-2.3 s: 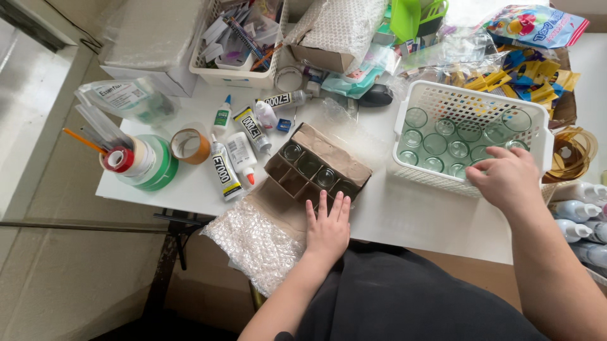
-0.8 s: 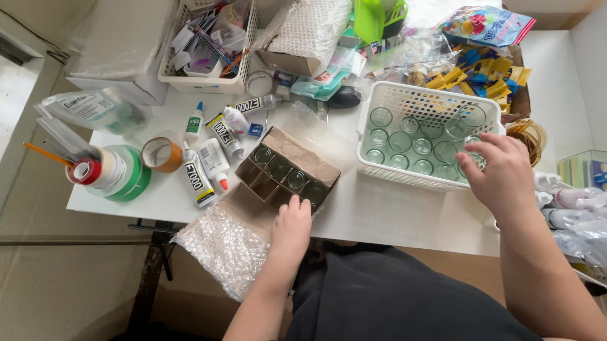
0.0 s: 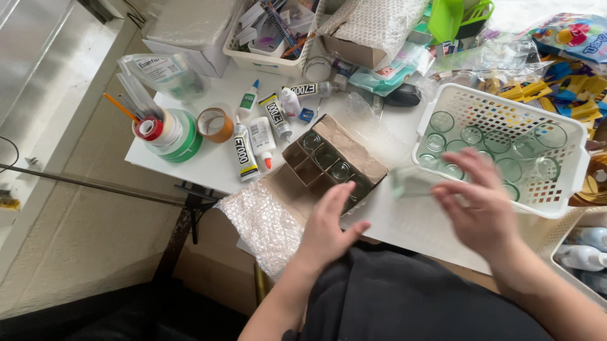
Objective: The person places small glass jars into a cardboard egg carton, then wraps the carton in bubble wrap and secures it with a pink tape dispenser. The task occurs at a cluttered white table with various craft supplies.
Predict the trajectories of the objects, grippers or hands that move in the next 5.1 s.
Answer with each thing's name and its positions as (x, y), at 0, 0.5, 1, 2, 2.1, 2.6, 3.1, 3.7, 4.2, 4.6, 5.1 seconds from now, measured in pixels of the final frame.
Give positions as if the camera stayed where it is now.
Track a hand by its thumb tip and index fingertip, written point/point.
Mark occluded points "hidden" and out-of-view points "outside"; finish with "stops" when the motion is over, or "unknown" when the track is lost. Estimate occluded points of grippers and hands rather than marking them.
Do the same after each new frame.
small clear glass jar: (415, 183) (314, 185) (326, 179) hidden hidden (323, 187) stops
small clear glass jar: (543, 170) (543, 170) (547, 168) (519, 155) (490, 163) (370, 202) (375, 223) (354, 205) (407, 207) (394, 189) (349, 154)
left hand: (369, 228)/(354, 189) (318, 203)/(300, 170) (322, 198)/(316, 194) (335, 208)/(327, 180) (349, 206)/(338, 176) (382, 225)/(356, 189) (385, 247)/(380, 208) (360, 228)/(333, 168) (360, 199)/(363, 181) (398, 206)/(387, 183) (342, 139)/(350, 152)
right hand: (436, 197)/(437, 193) (411, 200)/(406, 182) (547, 177)/(557, 169) (508, 173)/(552, 153) (475, 187)/(510, 159) (389, 203)/(372, 200) (394, 222)/(367, 186) (375, 235)/(378, 187) (411, 227)/(414, 229) (415, 197)/(415, 192) (373, 206)/(366, 192)

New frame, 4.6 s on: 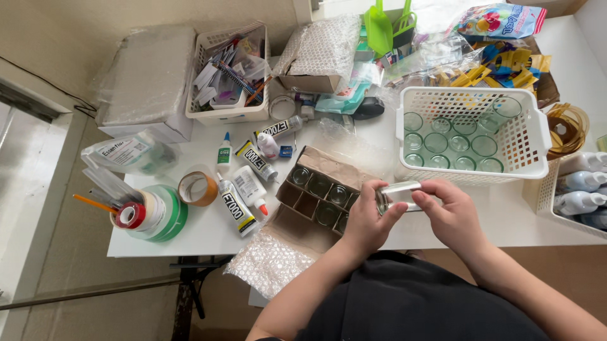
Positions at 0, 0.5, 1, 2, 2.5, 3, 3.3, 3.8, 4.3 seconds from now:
small clear glass jar: (398, 197) (345, 177) (305, 205) stops
small clear glass jar: (501, 112) (501, 112) (501, 112) (486, 97) (342, 207) (285, 188) (289, 191) (276, 180) hidden
left hand: (407, 212)/(386, 192) (333, 166)/(342, 175) (309, 208)/(303, 192) (294, 215)/(282, 194) (350, 225)/(334, 199) (297, 193)/(280, 178) (297, 205)/(288, 187) (294, 194)/(272, 181) (307, 205)/(291, 198)
right hand: (418, 198)/(415, 192) (383, 219)/(372, 208) (456, 186)/(454, 178) (483, 110)/(486, 115) (358, 229)/(336, 213) (372, 219)/(367, 208) (384, 224)/(379, 213) (387, 227)/(381, 218) (381, 226)/(376, 215)

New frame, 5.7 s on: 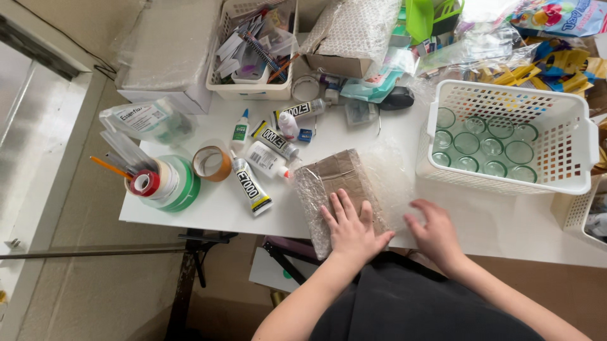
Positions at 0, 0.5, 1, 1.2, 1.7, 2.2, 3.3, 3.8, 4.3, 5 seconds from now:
cardboard box with dividers: (341, 199) (345, 200) (367, 191) (365, 188) (364, 191) (369, 199) (369, 209) (365, 199) stops
bubble wrap sheet: (278, 305) (278, 305) (278, 305) (278, 305) (278, 305) (360, 196) (351, 200) (358, 288) (370, 212) (371, 212)
left hand: (394, 239)/(364, 209) (389, 267)/(380, 207) (417, 243)/(397, 196) (412, 244)/(392, 194) (387, 242)/(385, 208) (327, 228)/(326, 214) (303, 226)/(298, 200) (310, 229)/(350, 221) (342, 226)/(338, 222) (354, 261)/(328, 227)
right hand: (407, 221)/(412, 209) (405, 214)/(408, 222) (408, 216)/(411, 219) (401, 220)/(409, 224) (416, 219)/(413, 233) (415, 230)/(426, 238) (349, 206)/(347, 203) (385, 276)/(382, 275) (415, 208)/(413, 217) (411, 220)/(401, 222)

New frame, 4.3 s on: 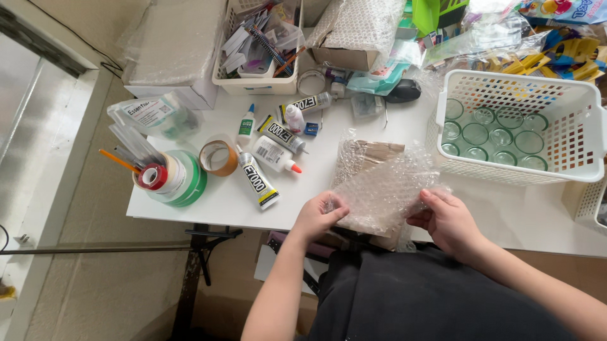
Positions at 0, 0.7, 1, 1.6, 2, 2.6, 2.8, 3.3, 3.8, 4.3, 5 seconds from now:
cardboard box with dividers: (372, 188) (371, 189) (376, 190) (367, 188) (364, 186) (372, 191) (366, 195) (376, 194) (372, 194) (372, 195) (358, 198)
bubble wrap sheet: (387, 189) (390, 194) (371, 210) (351, 231) (322, 218) (367, 185) (324, 161) hidden hidden hidden hidden
left hand: (350, 216)/(346, 213) (364, 250)/(337, 217) (316, 217)/(313, 205) (303, 216)/(302, 205) (286, 197)/(275, 189) (354, 225)/(333, 190) (318, 204)/(313, 196) (363, 230)/(380, 209) (389, 253)/(384, 222) (409, 270)/(377, 235) (356, 246)/(338, 229)
right hand: (424, 198)/(422, 207) (421, 209)/(411, 212) (405, 246)/(388, 245) (395, 239)/(367, 195) (374, 245)/(368, 242) (374, 151)/(369, 146) (380, 134)/(375, 138) (369, 152)/(381, 142) (405, 180)/(388, 167) (413, 226)/(418, 225) (402, 238)/(410, 231)

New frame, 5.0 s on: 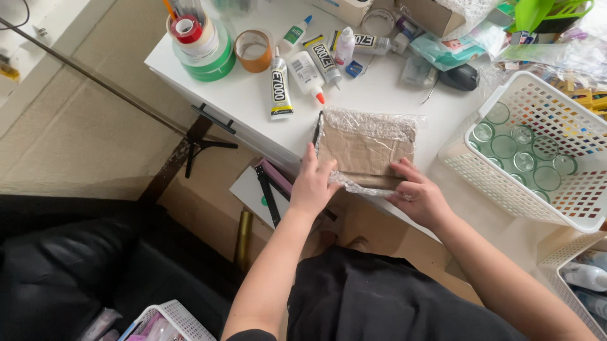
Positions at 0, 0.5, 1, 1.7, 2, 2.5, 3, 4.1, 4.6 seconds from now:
cardboard box with dividers: (367, 150) (368, 146) (362, 143) (366, 140) (371, 139) (377, 142) (383, 150) (365, 148) (365, 148)
white drawer with black handle: (213, 125) (213, 125) (213, 125) (213, 125) (213, 125) (213, 125) (226, 128) (228, 136) (239, 135)
left hand: (342, 190)/(335, 166) (340, 173)/(334, 170) (359, 179)/(347, 175) (368, 172)/(347, 144) (362, 165)/(353, 141) (257, 155)/(256, 151) (282, 158)/(304, 168) (183, 103)/(193, 101) (173, 102)/(188, 101)
right hand: (387, 202)/(397, 199) (392, 191)/(402, 188) (394, 180)/(393, 170) (407, 164)/(415, 158) (359, 158)/(360, 140) (341, 159)/(353, 128) (348, 163)/(363, 130) (301, 176)/(301, 184) (301, 185)/(304, 181)

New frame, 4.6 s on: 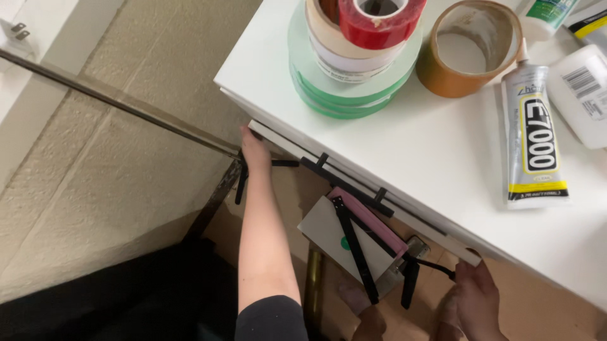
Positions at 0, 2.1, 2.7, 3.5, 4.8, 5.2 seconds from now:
white drawer with black handle: (353, 189) (317, 246) stops
pink stapler: hidden (307, 277) outside hidden outside outside
left hand: (240, 134)/(257, 127) (312, 288)/(296, 254) outside unknown
right hand: (463, 275)/(460, 263) outside outside outside outside outside

